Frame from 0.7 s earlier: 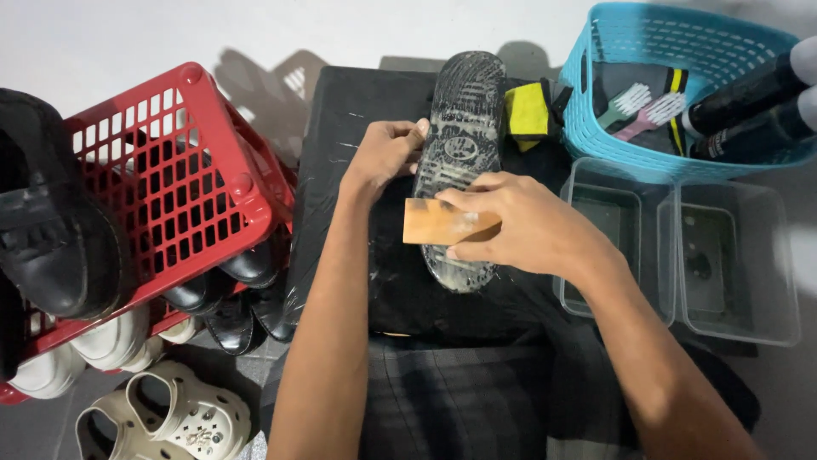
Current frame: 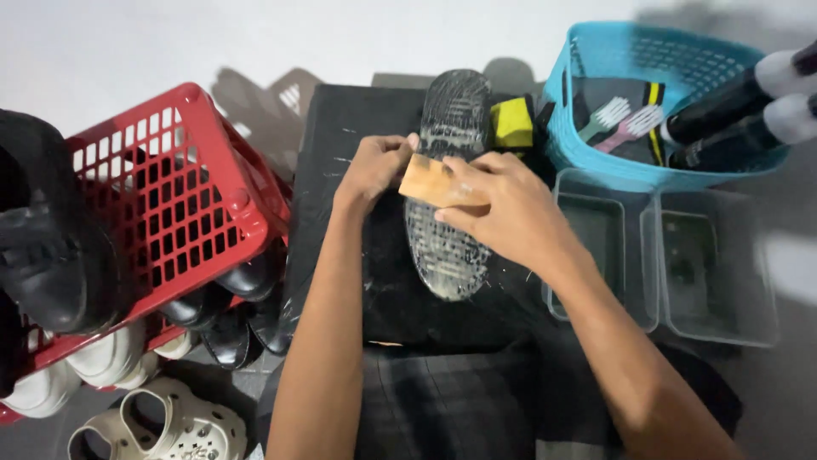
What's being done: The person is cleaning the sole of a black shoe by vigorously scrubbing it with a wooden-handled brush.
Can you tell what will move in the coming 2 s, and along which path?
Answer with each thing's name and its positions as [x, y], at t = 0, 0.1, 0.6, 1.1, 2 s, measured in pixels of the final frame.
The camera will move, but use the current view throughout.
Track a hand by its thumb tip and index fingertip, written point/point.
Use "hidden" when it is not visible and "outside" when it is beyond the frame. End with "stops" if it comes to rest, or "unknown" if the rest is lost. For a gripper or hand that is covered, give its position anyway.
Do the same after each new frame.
wooden-handled scrub brush: [443, 184] [439, 204] [436, 233] [477, 250] [472, 190]
right hand: [438, 214]/[444, 169] [437, 233]/[439, 192] [440, 254]/[425, 214] [474, 280]/[466, 229] [471, 216]/[486, 185]

